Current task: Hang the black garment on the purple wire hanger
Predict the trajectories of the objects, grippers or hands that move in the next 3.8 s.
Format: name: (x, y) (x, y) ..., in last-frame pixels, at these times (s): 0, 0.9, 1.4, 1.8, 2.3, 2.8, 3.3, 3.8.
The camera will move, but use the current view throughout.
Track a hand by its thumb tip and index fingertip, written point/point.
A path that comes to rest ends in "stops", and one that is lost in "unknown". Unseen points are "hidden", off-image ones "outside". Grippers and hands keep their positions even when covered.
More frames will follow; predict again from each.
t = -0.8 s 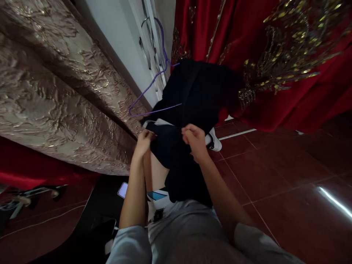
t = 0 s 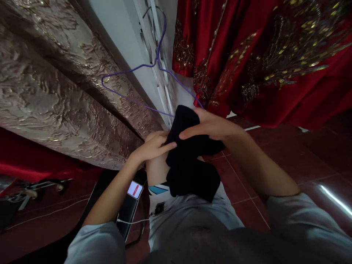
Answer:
black garment: (190, 153) (181, 156) (183, 149) (182, 149) (183, 145) (181, 146) (174, 150) (176, 150)
purple wire hanger: (154, 84) (133, 75) (145, 86) (145, 86) (157, 88) (167, 86) (185, 80) (181, 83)
right hand: (179, 132)/(182, 125) (157, 111)/(156, 117) (192, 114)/(198, 120) (189, 112)/(193, 121) (201, 108)/(208, 117) (189, 104)/(195, 114) (182, 108)/(194, 117) (171, 114)/(177, 124)

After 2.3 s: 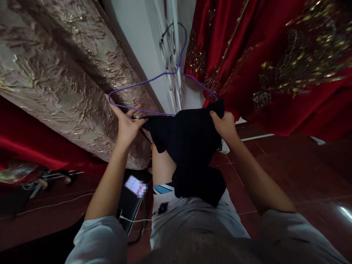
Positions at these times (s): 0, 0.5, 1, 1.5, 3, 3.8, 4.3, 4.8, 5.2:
black garment: (191, 147) (189, 148) (182, 150) (184, 150) (201, 125) (212, 115) (183, 157) (185, 121) (188, 132)
purple wire hanger: (171, 91) (179, 90) (197, 85) (193, 87) (185, 73) (170, 44) (139, 127) (167, 59) (174, 81)
left hand: (148, 118)/(113, 91) (143, 122)/(128, 103) (125, 133)/(133, 135) (162, 93)/(161, 93) (146, 102)/(150, 101) (154, 91)/(160, 83) (132, 135)/(141, 136) (167, 125)/(175, 111) (174, 133)/(175, 128)
right hand: (210, 112)/(217, 121) (199, 108)/(204, 117) (192, 111)/(203, 120) (182, 116)/(187, 125) (239, 79)/(224, 88) (270, 92)/(246, 81) (193, 122)/(188, 116) (238, 49)/(224, 60) (235, 105)/(251, 98)

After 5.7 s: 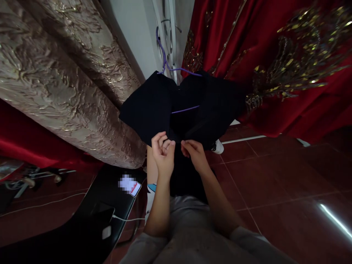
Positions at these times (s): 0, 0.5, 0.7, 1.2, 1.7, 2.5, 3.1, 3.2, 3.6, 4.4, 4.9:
black garment: (183, 128) (178, 132) (180, 121) (181, 128) (179, 128) (182, 133) (185, 135) (183, 135) (182, 135) (191, 129) (187, 163)
left hand: (173, 141)/(164, 134) (178, 142)/(174, 147) (176, 141)/(175, 143) (177, 144)/(181, 139) (176, 145)/(180, 143) (182, 88)/(183, 79) (177, 83)/(173, 91) (177, 83)/(173, 92) (178, 82)/(172, 89) (142, 124)/(143, 126) (177, 132)/(180, 136)
right hand: (181, 140)/(182, 150) (176, 104)/(175, 115) (167, 129)/(173, 143) (177, 144)/(179, 144) (179, 142)/(179, 148) (181, 81)/(184, 93) (176, 93)/(182, 98) (174, 94)/(180, 98) (174, 96)/(181, 103) (190, 133)/(193, 139) (190, 138)/(188, 132)

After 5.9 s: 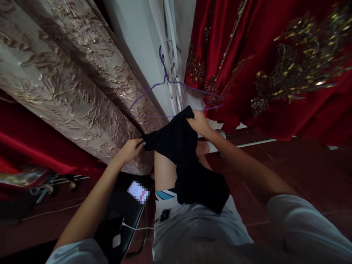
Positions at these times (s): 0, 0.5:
purple wire hanger: (172, 98) (180, 97)
left hand: (145, 143)/(143, 148) (143, 111)/(149, 110)
right hand: (185, 117)/(185, 119) (193, 122)/(199, 126)

